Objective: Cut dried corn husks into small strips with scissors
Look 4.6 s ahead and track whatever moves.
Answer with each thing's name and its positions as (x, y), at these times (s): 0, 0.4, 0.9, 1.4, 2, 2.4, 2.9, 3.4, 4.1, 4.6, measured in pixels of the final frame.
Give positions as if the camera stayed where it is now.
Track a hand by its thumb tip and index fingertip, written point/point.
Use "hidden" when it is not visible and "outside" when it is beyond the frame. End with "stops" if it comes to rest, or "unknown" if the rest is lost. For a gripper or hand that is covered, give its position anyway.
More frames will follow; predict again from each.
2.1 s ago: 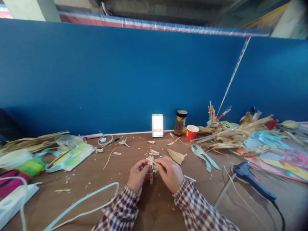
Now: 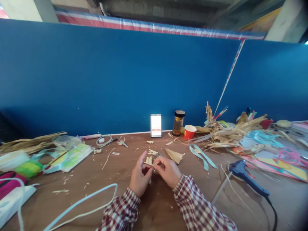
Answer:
thin wooden stick: (166, 170) (182, 164) (180, 168) (180, 168) (167, 171) (170, 171) (176, 161) (167, 170) (169, 172) (172, 173)
small corn husk strip: hidden (149, 171) (149, 171) (148, 169) (148, 164) (152, 165) (150, 166) (148, 161) (150, 164) (149, 164)
left hand: (154, 166)/(146, 151) (148, 162)/(145, 152) (142, 165)/(144, 165) (145, 170)/(145, 172) (153, 165)/(152, 166) (155, 167)/(155, 172) (154, 167)/(153, 168) (150, 163)/(149, 164) (154, 167)/(152, 158) (154, 167)/(148, 155)
right hand: (156, 165)/(153, 164) (168, 154)/(166, 156) (165, 157)/(163, 158) (164, 157)/(162, 159) (155, 167)/(152, 159) (157, 163)/(152, 163) (169, 152)/(165, 148) (156, 163)/(152, 163) (154, 166)/(152, 159) (156, 165)/(152, 154)

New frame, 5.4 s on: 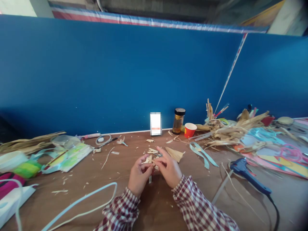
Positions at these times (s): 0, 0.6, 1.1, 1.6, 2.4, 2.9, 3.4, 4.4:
thin wooden stick: (168, 171) (179, 170) (180, 171) (181, 171) (170, 173) (179, 170) (170, 171) (171, 172)
small corn husk strip: (148, 162) (148, 164) (142, 160) stops
small corn husk strip: (150, 179) (150, 179) (150, 179) (150, 173) (151, 165) (152, 167) (149, 165) (147, 163)
left hand: (154, 166)/(149, 156) (154, 166)/(145, 152) (137, 163)/(139, 162) (153, 178)/(147, 177) (156, 168)/(155, 169) (158, 170)/(154, 173) (157, 169)/(154, 172) (151, 163)/(149, 165)
right hand: (157, 161)/(157, 147) (163, 157)/(165, 142) (165, 155)/(167, 141) (165, 156)/(166, 142) (155, 166)/(159, 145) (163, 158)/(164, 143) (155, 166)/(157, 146) (157, 163)/(156, 149)

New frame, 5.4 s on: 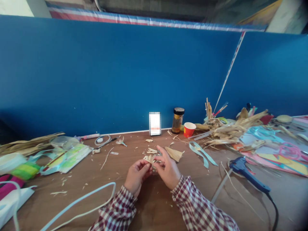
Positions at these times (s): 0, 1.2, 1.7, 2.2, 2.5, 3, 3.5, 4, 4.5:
thin wooden stick: (171, 171) (170, 172) (180, 169) (183, 171) (182, 170) (183, 169) (183, 169) (179, 168) (175, 169)
small corn husk strip: (150, 163) (148, 163) (152, 166) (141, 163) hidden hidden hidden hidden hidden
left hand: (152, 164)/(149, 164) (151, 163)/(152, 166) (156, 168)/(157, 172) (137, 162)/(140, 161) (150, 169)/(155, 167) (152, 169)/(156, 166) (151, 168)/(151, 171) (151, 163)/(149, 159) (153, 164)/(153, 165)
right hand: (156, 164)/(158, 146) (157, 161)/(162, 141) (163, 157)/(164, 141) (163, 155)/(161, 153) (164, 155)/(161, 154) (163, 156)/(159, 154) (164, 156)/(160, 154) (159, 159)/(156, 160) (156, 163)/(154, 158)

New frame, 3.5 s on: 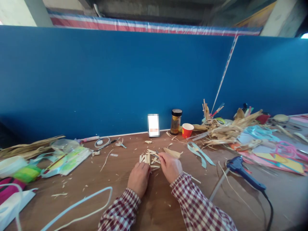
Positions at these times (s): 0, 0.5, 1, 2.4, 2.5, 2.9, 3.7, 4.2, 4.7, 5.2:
black-handled scissors: hidden hidden hidden (163, 165) (162, 165) (169, 157) (149, 168) stops
thin wooden stick: (179, 169) (174, 167) (171, 168) (164, 183) stops
small corn husk strip: (146, 162) (147, 159) (149, 163) (141, 156) (139, 155) (138, 156) (140, 158) stops
left hand: (149, 169)/(150, 172) (149, 164)/(148, 160) (152, 165)/(152, 166) (142, 159)/(141, 157) (141, 159)/(140, 157) (140, 158)/(139, 158) (143, 159)/(142, 161) stops
right hand: (162, 157)/(158, 155) (157, 160)/(154, 161) (154, 164)/(152, 159) (166, 166)/(168, 167) (166, 168)/(167, 168) (171, 159)/(171, 163) (146, 176)/(148, 170) (145, 178)/(147, 175) stops

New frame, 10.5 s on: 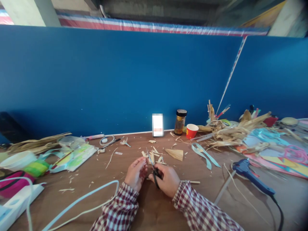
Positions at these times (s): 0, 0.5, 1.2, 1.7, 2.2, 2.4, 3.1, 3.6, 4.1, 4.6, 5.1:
black-handled scissors: (154, 169) (153, 169) (151, 170) (152, 170) (152, 170) (152, 170) (156, 167) (160, 163) (165, 157) stops
left hand: (147, 159)/(145, 158) (146, 158)/(145, 158) (145, 158)/(143, 158) (147, 158)/(144, 158) (146, 158)/(145, 158) (147, 158)/(145, 159) (146, 158)/(144, 159) (138, 160)/(139, 158) (142, 161)/(142, 160) (138, 163)/(140, 163) (156, 166)/(158, 166)
right hand: (151, 176)/(153, 175) (152, 178)/(153, 177) (151, 179)/(155, 180) (151, 178)/(155, 179) (151, 179)/(153, 179) (151, 179)/(153, 179) (153, 173)/(153, 171) (156, 167)/(156, 166) (166, 163)/(166, 159) stops

